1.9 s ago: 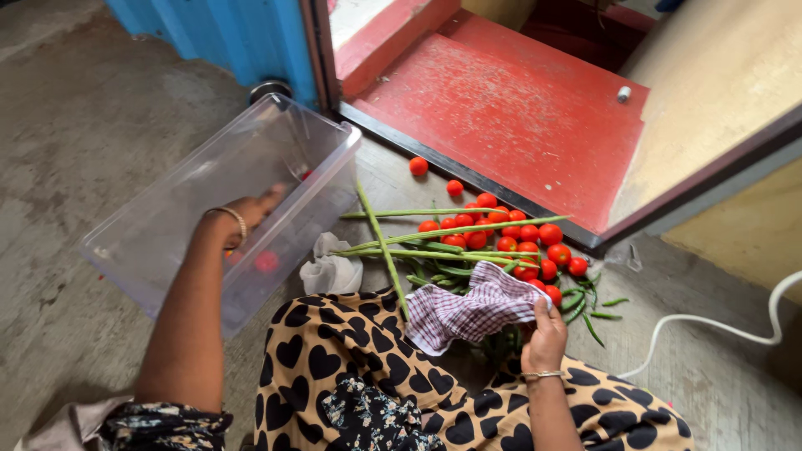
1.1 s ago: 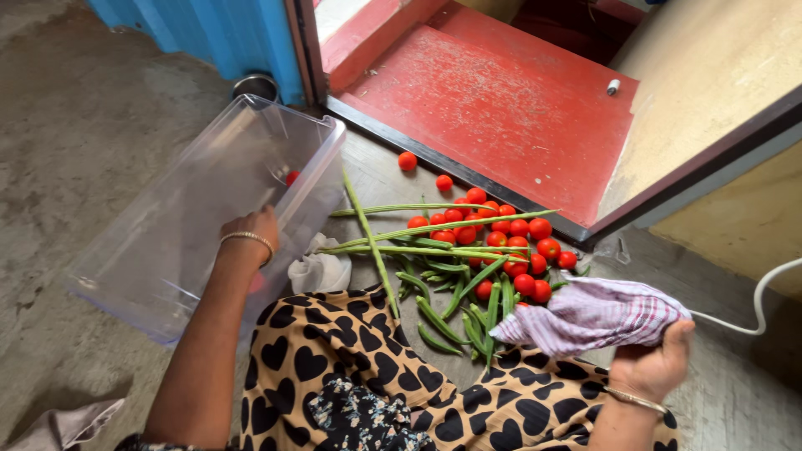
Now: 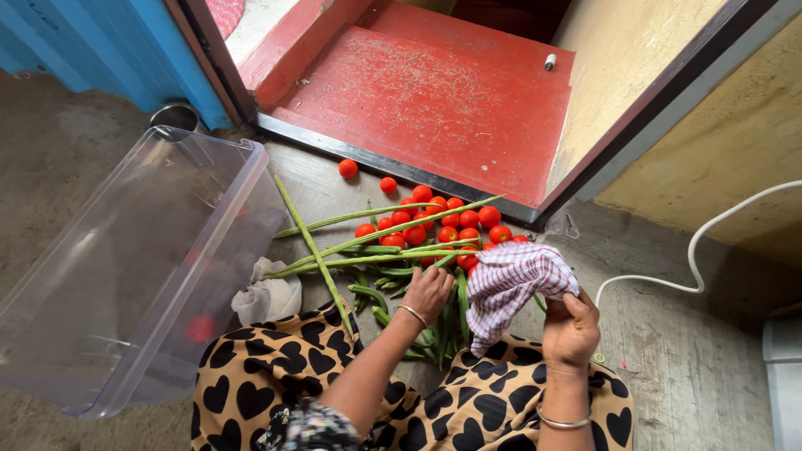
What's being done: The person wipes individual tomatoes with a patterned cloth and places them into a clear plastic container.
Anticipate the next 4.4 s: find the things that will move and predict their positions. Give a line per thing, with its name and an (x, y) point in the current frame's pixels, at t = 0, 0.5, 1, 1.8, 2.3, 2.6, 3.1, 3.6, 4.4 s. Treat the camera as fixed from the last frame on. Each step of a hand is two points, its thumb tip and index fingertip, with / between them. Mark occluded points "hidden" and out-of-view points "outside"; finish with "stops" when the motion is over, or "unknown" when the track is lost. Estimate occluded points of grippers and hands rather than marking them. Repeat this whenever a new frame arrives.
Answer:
purple checkered cloth: (514, 283) (393, 341) (415, 357) (397, 327) (385, 346) (385, 340) (410, 341) (423, 335) (423, 346)
red tomato: hidden hidden (424, 335) hidden hidden hidden (409, 341) (397, 327) (428, 358)
left hand: (443, 287)/(445, 280) (405, 353)/(391, 312) (417, 351)/(411, 327) (407, 336)/(394, 320) (381, 328)/(385, 311) (370, 317)/(374, 332) (422, 371)/(405, 312) (396, 337)/(395, 307) (417, 364)/(417, 347)
right hand: (570, 297)/(555, 269) (403, 317)/(396, 307) (424, 309)/(415, 328) (408, 322)/(397, 322) (392, 331)/(383, 326) (375, 338)/(384, 329) (433, 310)/(421, 315) (458, 294)/(431, 293) (430, 312)/(415, 318)

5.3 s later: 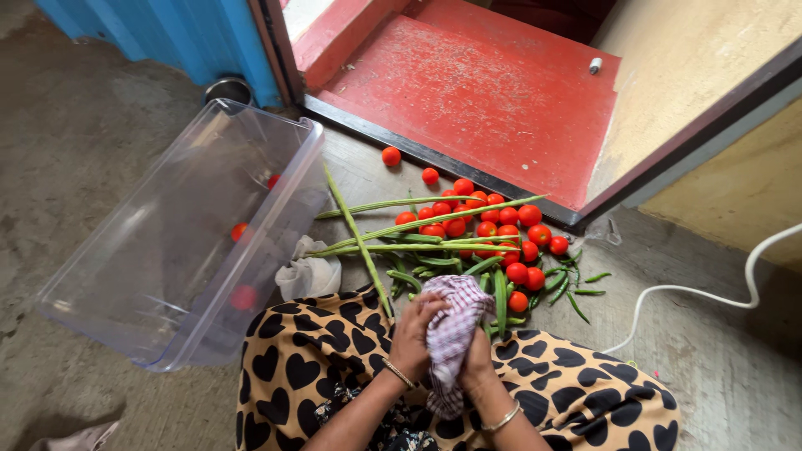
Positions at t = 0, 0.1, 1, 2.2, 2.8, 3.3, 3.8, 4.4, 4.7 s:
purple checkered cloth: (452, 333) (447, 331) (441, 332) (466, 339) (471, 336) (443, 336) (464, 326) (468, 335) (470, 329)
red tomato: hidden hidden (422, 306) (437, 302) (450, 335) hidden hidden (444, 337) (447, 331)
left hand: (454, 332)/(450, 306) (444, 323)/(440, 296) (418, 312)/(422, 294) (445, 321)/(433, 292) (453, 356)/(461, 318) (434, 325)/(438, 296) (446, 330)/(453, 303) (440, 348)/(460, 327) (445, 348)/(457, 323)
right hand: (465, 315)/(448, 305) (455, 322)/(443, 306) (440, 336)/(436, 321) (457, 332)/(459, 310) (452, 323)/(443, 312) (433, 334)/(431, 320) (464, 314)/(456, 306) (474, 311)/(452, 308) (458, 319)/(465, 312)

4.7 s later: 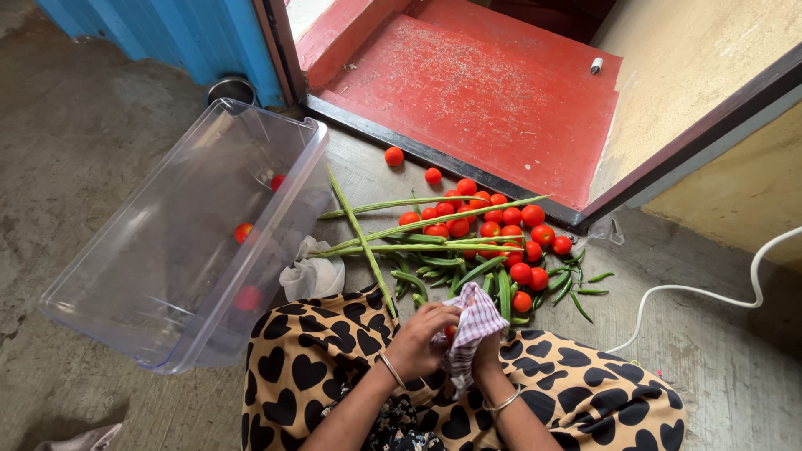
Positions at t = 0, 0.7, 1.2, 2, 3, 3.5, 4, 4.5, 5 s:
purple checkered cloth: (472, 328) (468, 321) (464, 315) (442, 324) (457, 314) (445, 325) (453, 316) (425, 311) (442, 314)
red tomato: (450, 331) (445, 328) (455, 301) (408, 304) (407, 304) (451, 344) (423, 305) (461, 324) (452, 320)
left hand: (449, 347)/(461, 323) (453, 332)/(456, 310) (447, 326)/(459, 300) (403, 304)/(413, 281) (389, 284)/(409, 280) (438, 328)/(454, 337) (438, 318)/(422, 294) (465, 343)/(464, 315) (451, 335)/(455, 301)
right hand: (460, 318)/(467, 311) (476, 312)/(452, 302) (470, 307)/(457, 293) (426, 332)/(423, 326) (468, 325)/(463, 305) (458, 323)/(451, 320) (450, 330)/(442, 313) (491, 311)/(457, 307) (462, 321)/(446, 312)

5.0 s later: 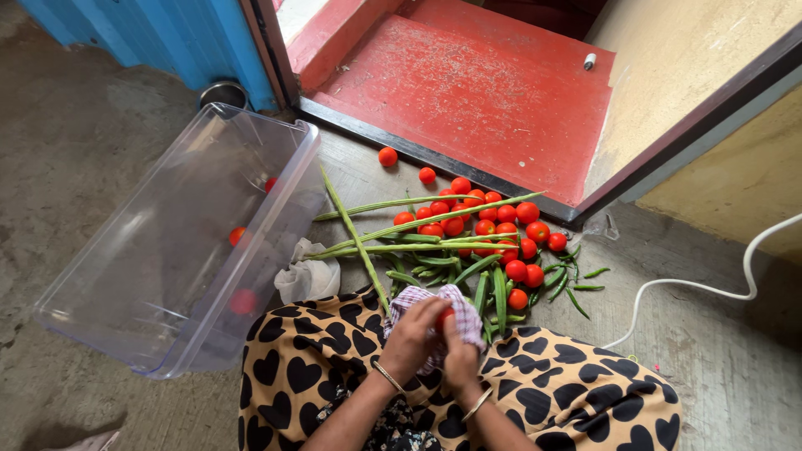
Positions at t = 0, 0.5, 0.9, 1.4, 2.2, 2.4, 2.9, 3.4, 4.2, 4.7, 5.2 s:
purple checkered cloth: (435, 313) (417, 314) (436, 313) (421, 314) (423, 308) (410, 314) (431, 311) (422, 309) (417, 300) (418, 327) (414, 322)
red tomato: (445, 319) (457, 340) (447, 320) (448, 334) (444, 330) (453, 332) (431, 313) (425, 320) (402, 296) (438, 313) (453, 317)
left hand: (444, 334)/(446, 300) (452, 355)/(463, 332) (449, 335)/(442, 303) (444, 347)/(448, 320) (440, 340)/(442, 316) (442, 343)/(452, 323) (423, 308)/(433, 291) (420, 319)/(430, 298) (392, 298)/(408, 281) (436, 321)/(438, 306) (435, 322)/(437, 310)
right hand: (455, 320)/(439, 312) (483, 298)/(452, 316) (458, 302)/(452, 304) (460, 295)/(446, 325) (454, 303)/(451, 322) (458, 300)/(448, 306) (429, 316)/(430, 302) (423, 328)/(426, 317) (405, 328)/(410, 305) (448, 302)/(446, 307) (436, 306)/(441, 313)

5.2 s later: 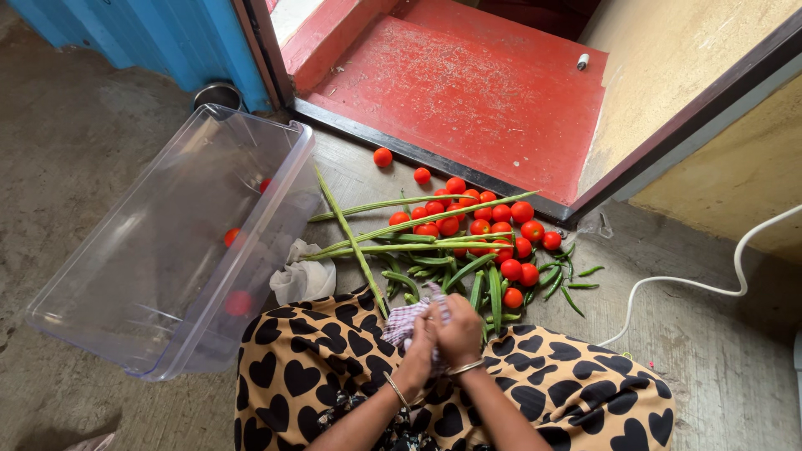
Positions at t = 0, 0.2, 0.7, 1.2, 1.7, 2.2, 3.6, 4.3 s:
purple checkered cloth: (414, 322) (427, 315) (428, 314) (451, 325) (435, 336) (449, 335) (436, 332) (440, 328)
red tomato: (452, 316) (459, 318) (460, 318) (461, 319) (437, 318) (430, 305) (449, 329) (261, 260)
left hand: (435, 321)/(437, 310) (461, 345)/(450, 310) (419, 318)/(423, 310) (459, 338)/(450, 313) (443, 327)/(436, 303) (450, 323)/(434, 290) (448, 331)/(451, 320) (282, 278)/(269, 247)
right hand: (435, 306)/(441, 312) (471, 292)/(460, 296) (437, 308)/(431, 305) (480, 291)/(470, 288) (456, 302)/(447, 292) (481, 302)/(469, 299) (463, 292)/(463, 288) (457, 306)/(466, 291)

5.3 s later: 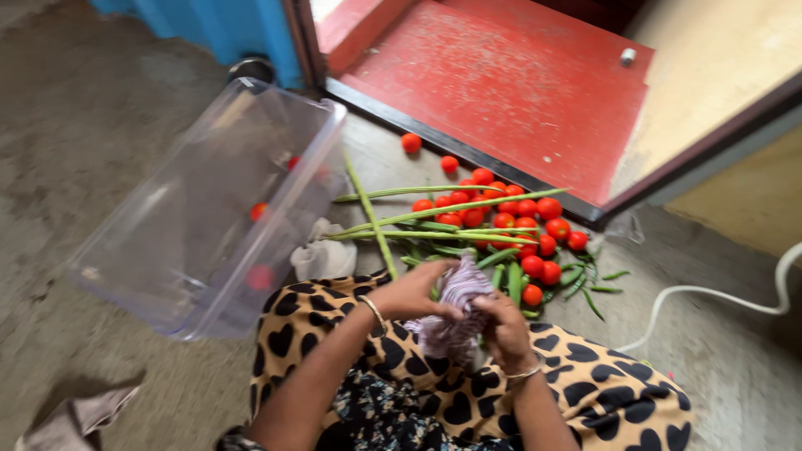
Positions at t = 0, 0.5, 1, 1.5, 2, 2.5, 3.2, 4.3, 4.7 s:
purple checkered cloth: (456, 313) (453, 311) (451, 314) (454, 320) (455, 302) (451, 304) (439, 302) (433, 311) (440, 298)
red tomato: (531, 296) (532, 283) (533, 271) (454, 295) (443, 285) (438, 283) (431, 280) (432, 298) hidden
left hand: (465, 318)/(463, 259) (449, 288)/(452, 274) (428, 286)/(446, 282) (439, 279)/(463, 277) (433, 277)/(446, 271) (461, 303)/(456, 274) (406, 264)/(428, 275) (416, 274)/(427, 277) (443, 291)/(442, 277)
right hand: (482, 300)/(473, 293) (533, 287)/(538, 270) (521, 274)/(541, 266) (465, 289)/(488, 256) (476, 289)/(463, 278) (477, 282)/(468, 280) (461, 293)/(467, 283) (425, 310)/(432, 289) (451, 313)/(455, 276)

